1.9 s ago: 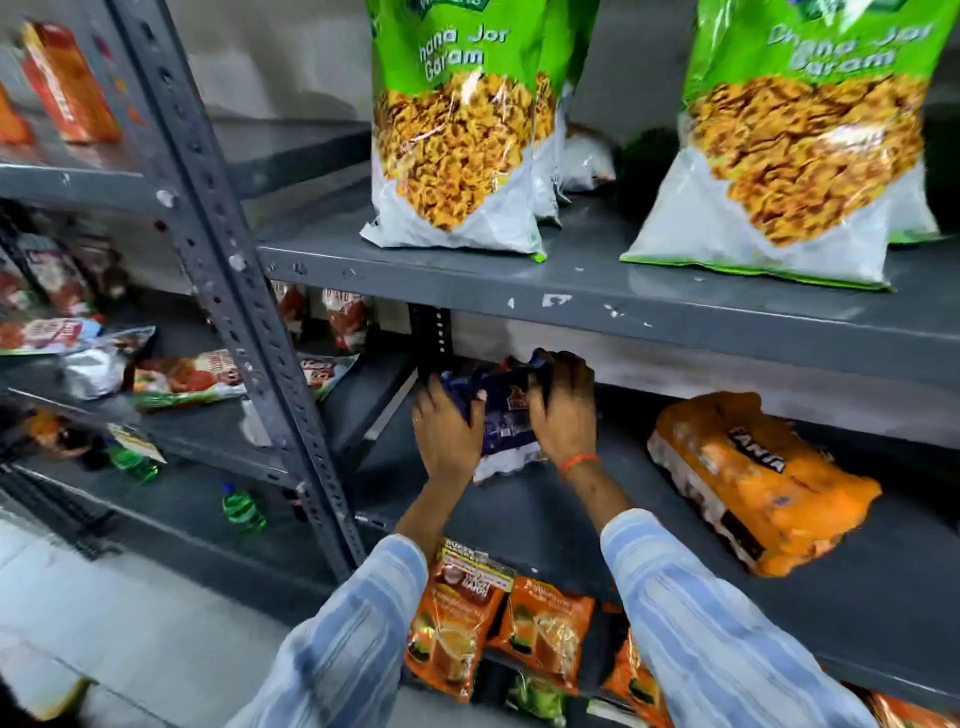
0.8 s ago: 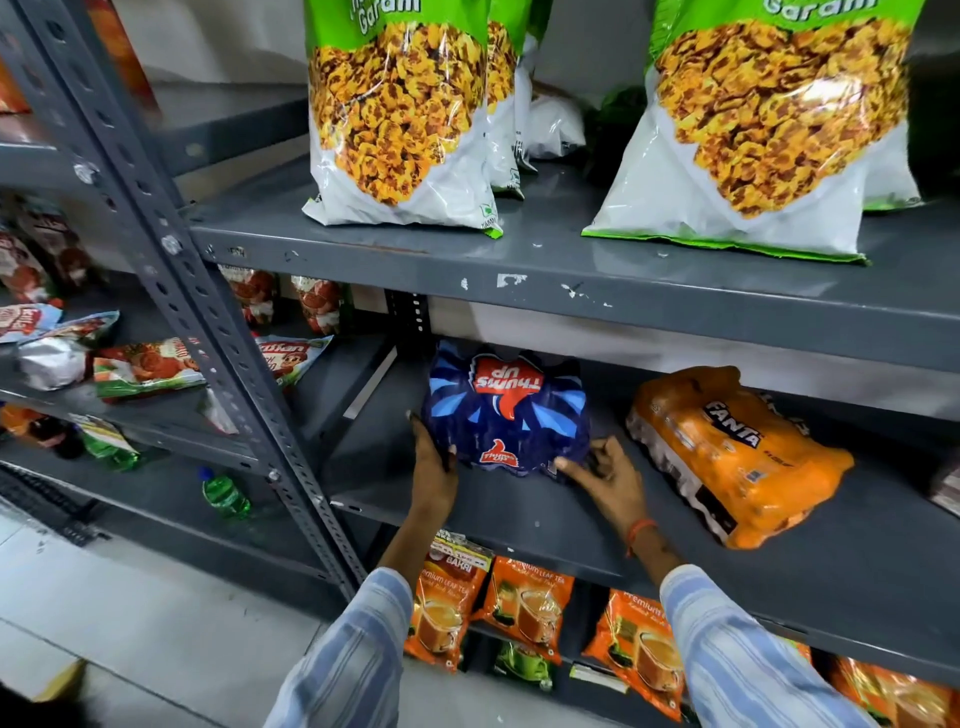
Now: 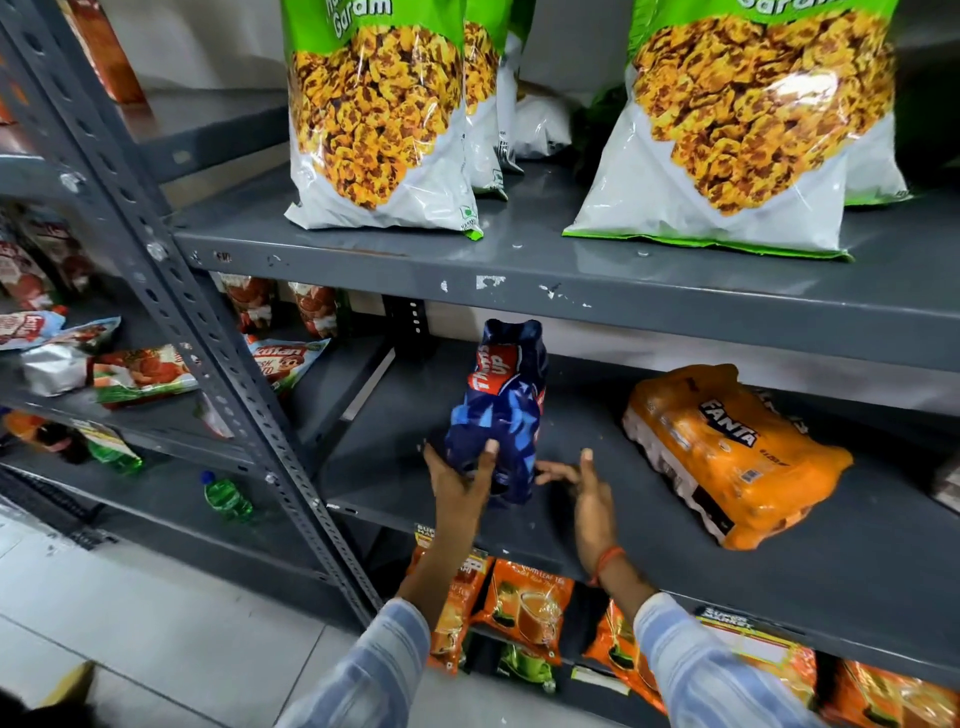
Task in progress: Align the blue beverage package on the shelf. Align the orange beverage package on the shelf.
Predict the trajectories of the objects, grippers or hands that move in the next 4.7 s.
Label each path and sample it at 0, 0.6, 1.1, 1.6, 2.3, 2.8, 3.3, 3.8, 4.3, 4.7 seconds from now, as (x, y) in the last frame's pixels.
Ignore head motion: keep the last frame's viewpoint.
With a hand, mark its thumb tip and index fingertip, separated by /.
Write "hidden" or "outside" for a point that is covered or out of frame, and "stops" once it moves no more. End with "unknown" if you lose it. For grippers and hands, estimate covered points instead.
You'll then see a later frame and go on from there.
blue Thums Up bottle pack: (499, 410) (489, 422) (501, 451) (505, 460) (482, 456) stops
orange Fanta bottle pack: (732, 453) (732, 453) (732, 453) (732, 453) (737, 452) (729, 451) (724, 469) (747, 485) (713, 488) (696, 494)
left hand: (516, 446)/(440, 435) (452, 459)/(417, 423) (438, 472)/(429, 449) (463, 471)/(406, 430) (695, 404)/(660, 376) (686, 488)/(635, 449) (840, 559)/(740, 502) (858, 568)/(692, 491) (745, 537)/(645, 457) (673, 519)/(651, 499)
right hand: (581, 453)/(532, 475) (576, 388)/(567, 400) (596, 432)/(559, 440) (622, 453)/(601, 443) (784, 474)/(779, 479) (813, 516)/(839, 439) (912, 441)/(834, 458) (921, 543)/(834, 559) (884, 473)/(844, 476) (860, 474)/(777, 474)

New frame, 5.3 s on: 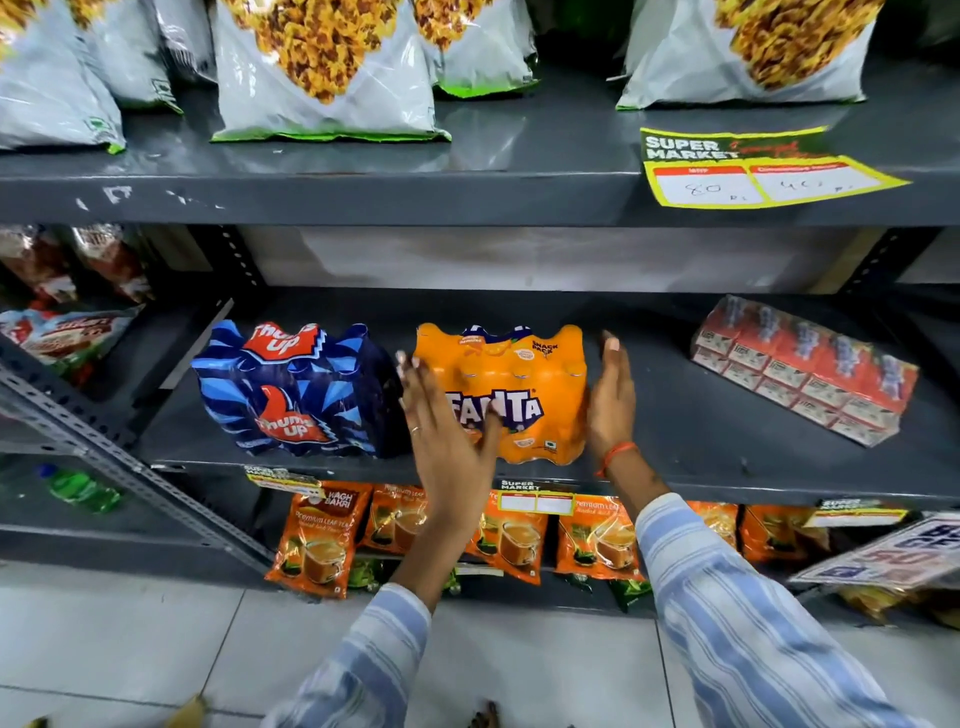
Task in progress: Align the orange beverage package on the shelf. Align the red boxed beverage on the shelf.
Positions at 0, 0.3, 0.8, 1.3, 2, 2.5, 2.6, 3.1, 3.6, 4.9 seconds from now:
orange Fanta bottle pack: (501, 393) (472, 394) stops
red juice carton pack: (804, 369) (804, 369) (739, 366) (723, 366) (670, 403) (669, 384) (658, 381) (639, 397) (650, 416) (720, 423)
left hand: (494, 401)/(419, 360) (651, 364)/(600, 311) (746, 334)/(702, 332) (717, 382)/(713, 367) (832, 467)/(728, 418) (809, 443)/(688, 419) (794, 439)/(665, 415) (681, 445)/(626, 414) (617, 446)/(605, 441) (688, 453)/(666, 446)
right hand: (608, 344)/(596, 335) (699, 335)/(706, 311) (839, 384)/(855, 386) (855, 414)/(885, 386) (855, 388)/(810, 395) (808, 461)/(772, 533) (812, 456)/(757, 491) (778, 352)/(761, 355) (788, 408)/(792, 408) (886, 430)/(879, 428)

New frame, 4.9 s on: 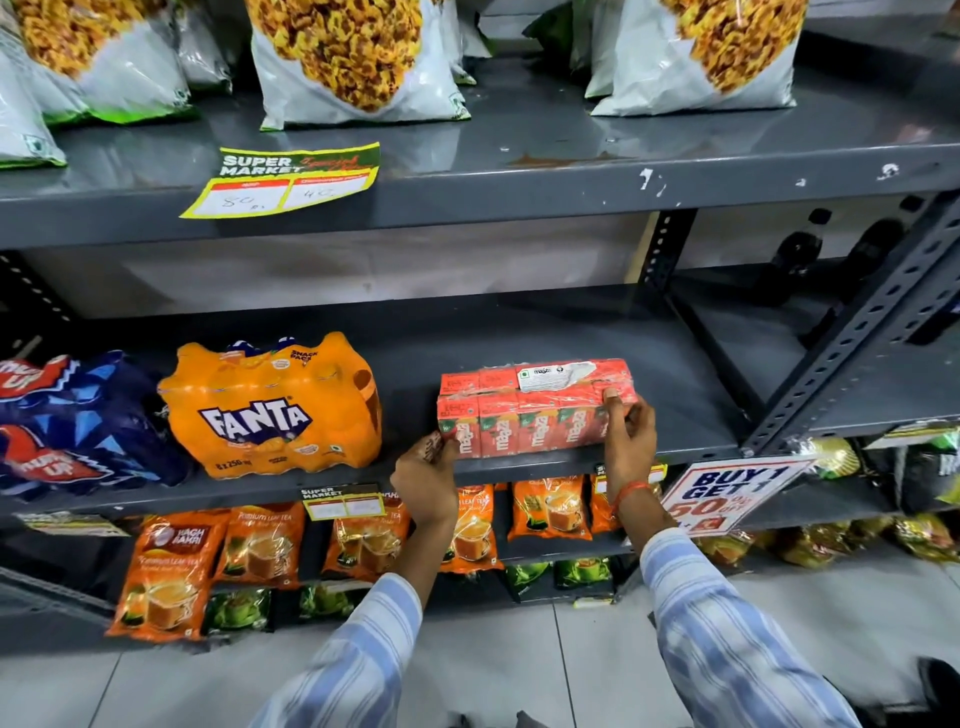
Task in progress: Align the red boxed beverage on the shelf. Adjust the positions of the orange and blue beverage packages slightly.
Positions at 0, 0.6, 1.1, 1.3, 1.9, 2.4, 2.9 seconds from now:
orange Fanta bottle pack: (271, 407) (271, 407) (276, 408) (276, 405) (306, 409) (291, 410) (282, 413)
red juice carton pack: (535, 408) (544, 410) (571, 406) stops
left hand: (454, 439)/(441, 436) (460, 437)/(438, 424) (246, 434)/(180, 409) (209, 438)/(164, 411) (240, 435)/(212, 414) (220, 421)/(163, 392) (19, 428)/outside
right hand: (613, 397)/(619, 396) (606, 392)/(643, 387) (344, 399)/(370, 380) (310, 400)/(353, 380) (340, 404)/(389, 379) (302, 386)/(355, 350) (90, 423)/(139, 388)

